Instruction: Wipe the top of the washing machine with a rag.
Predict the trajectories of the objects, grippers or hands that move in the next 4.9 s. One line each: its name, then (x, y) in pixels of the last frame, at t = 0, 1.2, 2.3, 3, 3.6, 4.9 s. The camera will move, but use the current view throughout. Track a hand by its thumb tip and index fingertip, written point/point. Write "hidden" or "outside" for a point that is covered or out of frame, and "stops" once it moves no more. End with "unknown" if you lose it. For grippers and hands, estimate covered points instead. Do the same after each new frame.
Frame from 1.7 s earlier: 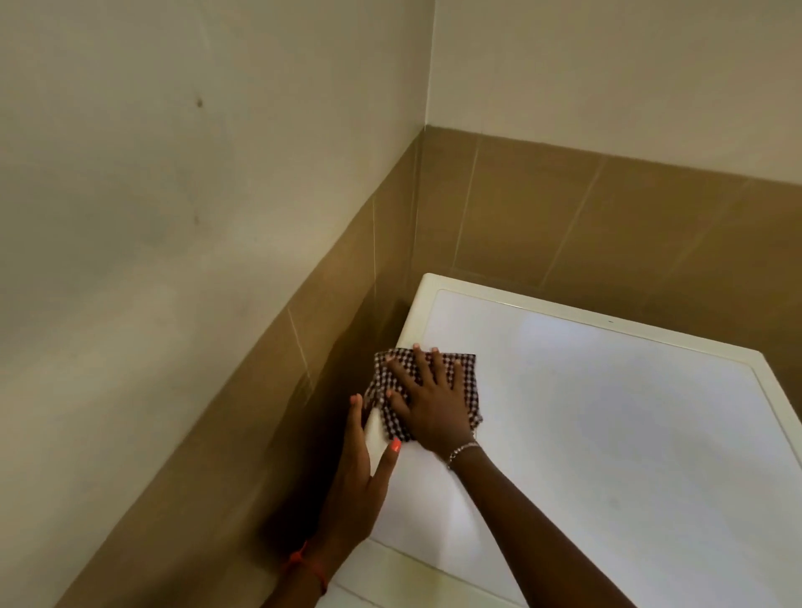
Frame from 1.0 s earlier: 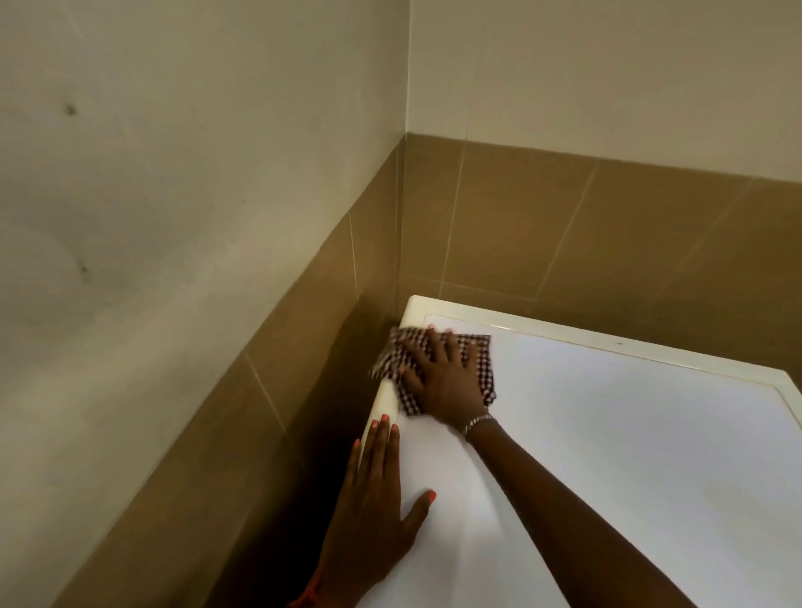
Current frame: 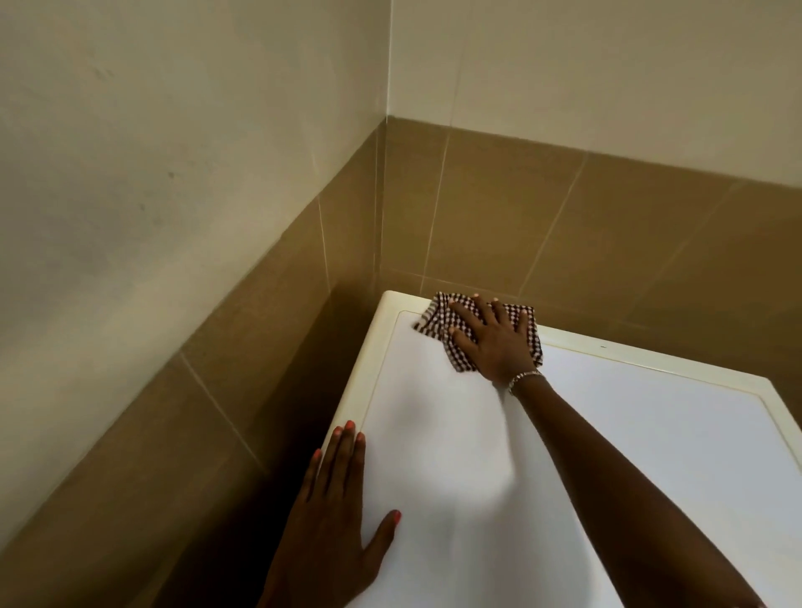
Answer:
checkered rag: (481, 328) (489, 588) outside (617, 551) (591, 447) (718, 445)
left hand: (398, 493)/(360, 429) (376, 495)/(354, 432) (499, 506)/(457, 418) (529, 479)/(476, 421) (521, 466)/(471, 425) (524, 471)/(475, 420)
right hand: (450, 327)/(455, 299) outside/(432, 527) outside/(576, 607) (576, 580)/(562, 481) (544, 478)/(530, 413) (677, 444)/(661, 400)

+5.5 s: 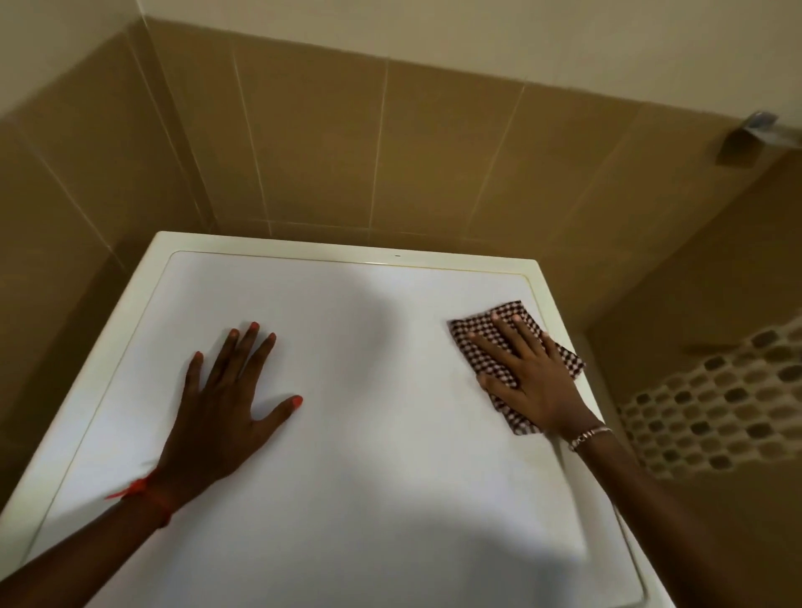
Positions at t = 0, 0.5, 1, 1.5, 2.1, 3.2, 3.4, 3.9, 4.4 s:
checkered rag: (514, 361) (459, 404) (569, 444) outside outside (574, 537) outside outside outside
left hand: (302, 391)/(271, 340) (379, 392)/(349, 328) (396, 419)/(365, 367) (391, 413)/(366, 358) (389, 408)/(366, 360) (400, 433)/(380, 382) (387, 576)/(378, 450) outside outside
right hand: (484, 373)/(478, 331) (419, 406)/(413, 364) (539, 437)/(546, 379) outside/(471, 593) outside (520, 536)/(522, 465) outside/(529, 603) outside outside

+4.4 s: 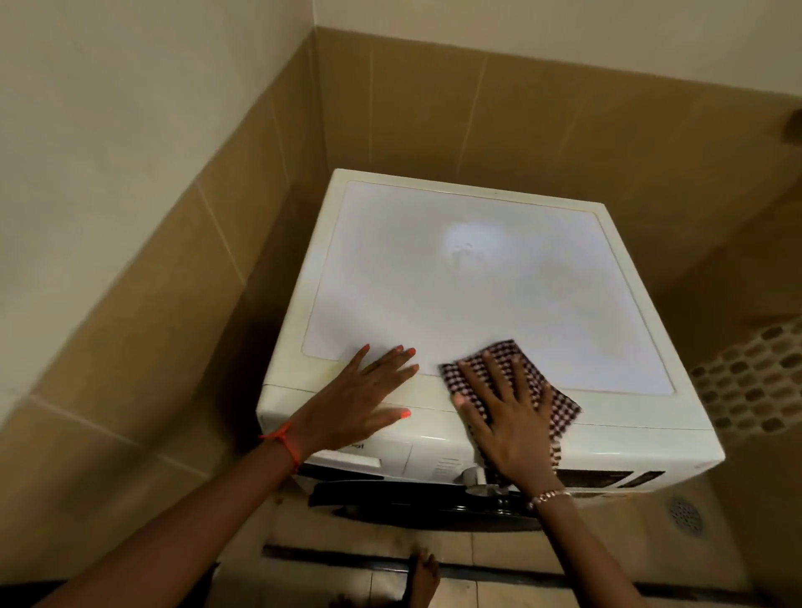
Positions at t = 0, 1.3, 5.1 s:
checkered rag: (511, 401) (330, 433) (711, 469)
left hand: (408, 409)/(416, 363) (342, 391)/(355, 335) (568, 461)/(590, 422)
right hand: (460, 395)/(462, 359) (322, 466)/(272, 445) (687, 431)/(719, 429)

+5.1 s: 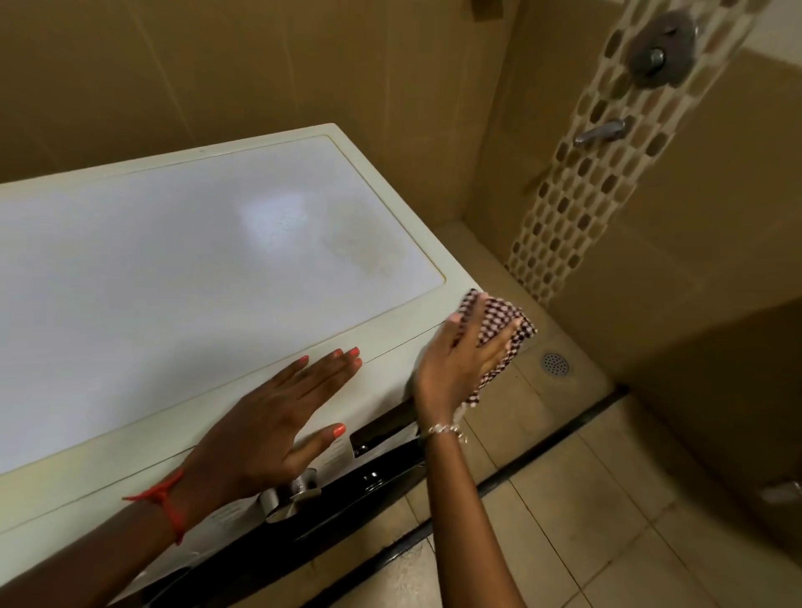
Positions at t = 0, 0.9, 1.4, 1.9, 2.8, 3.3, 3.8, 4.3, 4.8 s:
checkered rag: (494, 336) (460, 387) (414, 398) (345, 416) hidden outside outside outside outside
left hand: (346, 420)/(361, 359) (351, 427)/(356, 344) (348, 428)/(356, 347) (308, 388)/(316, 324) unknown
right hand: (459, 312)/(486, 293) (499, 345)/(487, 343) unknown

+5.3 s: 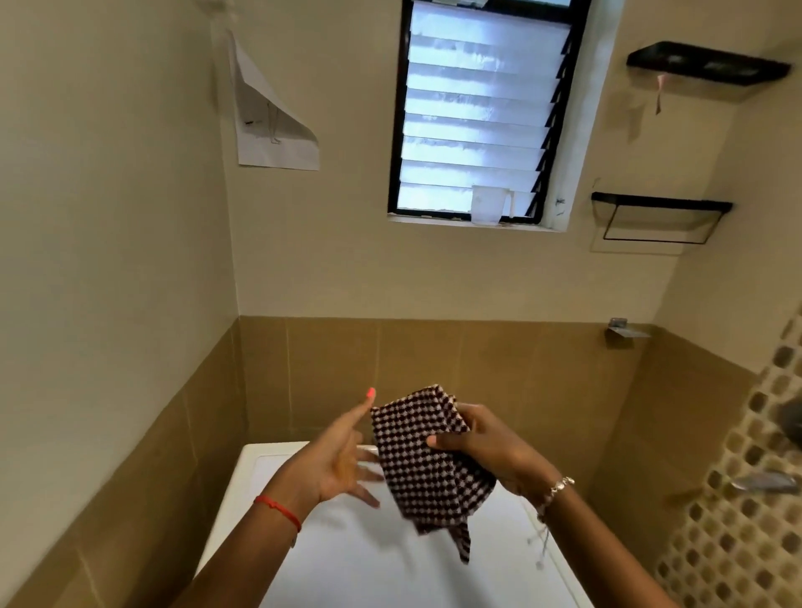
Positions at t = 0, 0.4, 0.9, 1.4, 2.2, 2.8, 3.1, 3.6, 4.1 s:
checkered rag: (429, 461) (509, 470) (756, 453) (798, 376) (691, 244) (658, 196) (641, 195) stops
left hand: (383, 399)/(388, 444) (508, 457)/(520, 459) (742, 422)/(737, 424) (782, 351)/(760, 353) (687, 231)/(665, 229) (654, 184)/(642, 178) (635, 184)/(623, 181) (622, 189)/(624, 195) (632, 192)/(621, 188)
right hand: (428, 442)/(421, 426) (527, 490)/(512, 450) (800, 452)/(751, 443) outside (713, 235)/(716, 219) (670, 192)/(671, 188) (651, 188)/(657, 186) (642, 193)/(641, 195) (659, 179)/(653, 187)

